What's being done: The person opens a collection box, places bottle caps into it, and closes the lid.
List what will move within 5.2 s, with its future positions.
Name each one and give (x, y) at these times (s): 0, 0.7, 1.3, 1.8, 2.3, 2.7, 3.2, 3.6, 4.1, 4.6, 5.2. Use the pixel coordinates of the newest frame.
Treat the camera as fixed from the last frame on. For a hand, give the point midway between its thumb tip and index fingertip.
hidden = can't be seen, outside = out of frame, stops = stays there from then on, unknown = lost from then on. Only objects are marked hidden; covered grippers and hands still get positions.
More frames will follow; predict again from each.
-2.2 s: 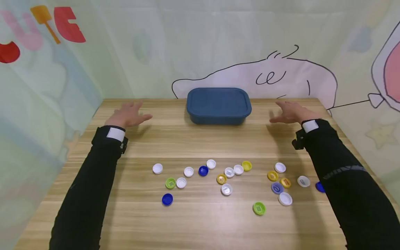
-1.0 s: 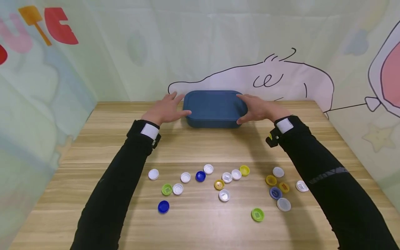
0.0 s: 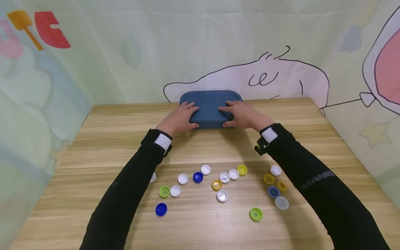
dark blue plastic box: (211, 118) (213, 129) (213, 138) stops
dark blue box lid: (211, 106) (212, 117) (212, 125) (213, 129) stops
left hand: (203, 117) (202, 128) (201, 138) (202, 142) stops
right hand: (226, 117) (228, 130) (229, 140) (228, 144) (227, 144) (228, 144) (227, 145) (229, 147) stops

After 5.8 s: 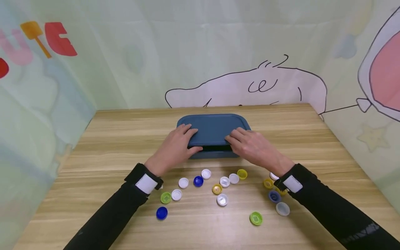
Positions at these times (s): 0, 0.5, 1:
dark blue box lid: (214, 130) (212, 124) (211, 109)
left hand: (202, 139) (192, 129) (184, 114)
right hand: (233, 143) (236, 132) (248, 114)

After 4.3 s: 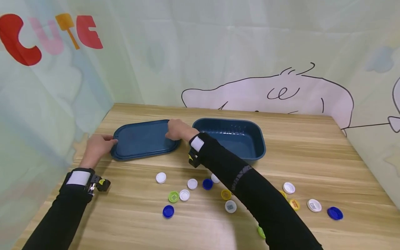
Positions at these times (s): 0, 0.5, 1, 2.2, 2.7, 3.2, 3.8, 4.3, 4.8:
white bottle cap: (161, 178) (161, 178) (161, 178) (161, 178) (161, 178) (161, 176) (160, 177) (160, 177) (159, 168)
left hand: (120, 140) (118, 142) (119, 142) (145, 160) (158, 174) (163, 180) (164, 178) (164, 179) (162, 170)
right hand: (174, 135) (175, 137) (176, 137) (162, 160) (170, 176) (172, 179) (170, 178) (169, 177) (169, 171)

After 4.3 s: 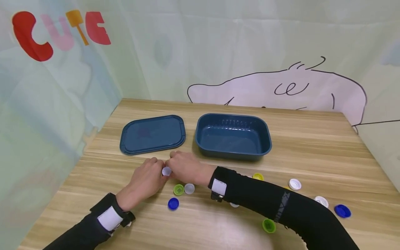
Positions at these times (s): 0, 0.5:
white bottle cap: (166, 172) (166, 163)
left hand: (170, 174) (168, 165)

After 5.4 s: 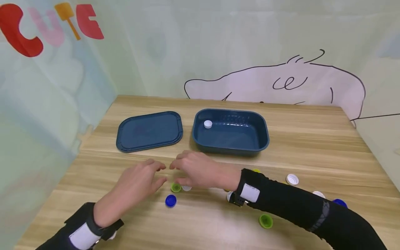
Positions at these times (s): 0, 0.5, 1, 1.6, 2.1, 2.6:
blue bottle cap: (171, 201) (171, 201) (164, 197) (157, 195) (156, 196) (156, 188)
left hand: (170, 173) (167, 200) (165, 201) (159, 200) (159, 199) (157, 192)
right hand: (178, 175) (175, 199) (168, 197) (166, 194) (165, 193) (165, 188)

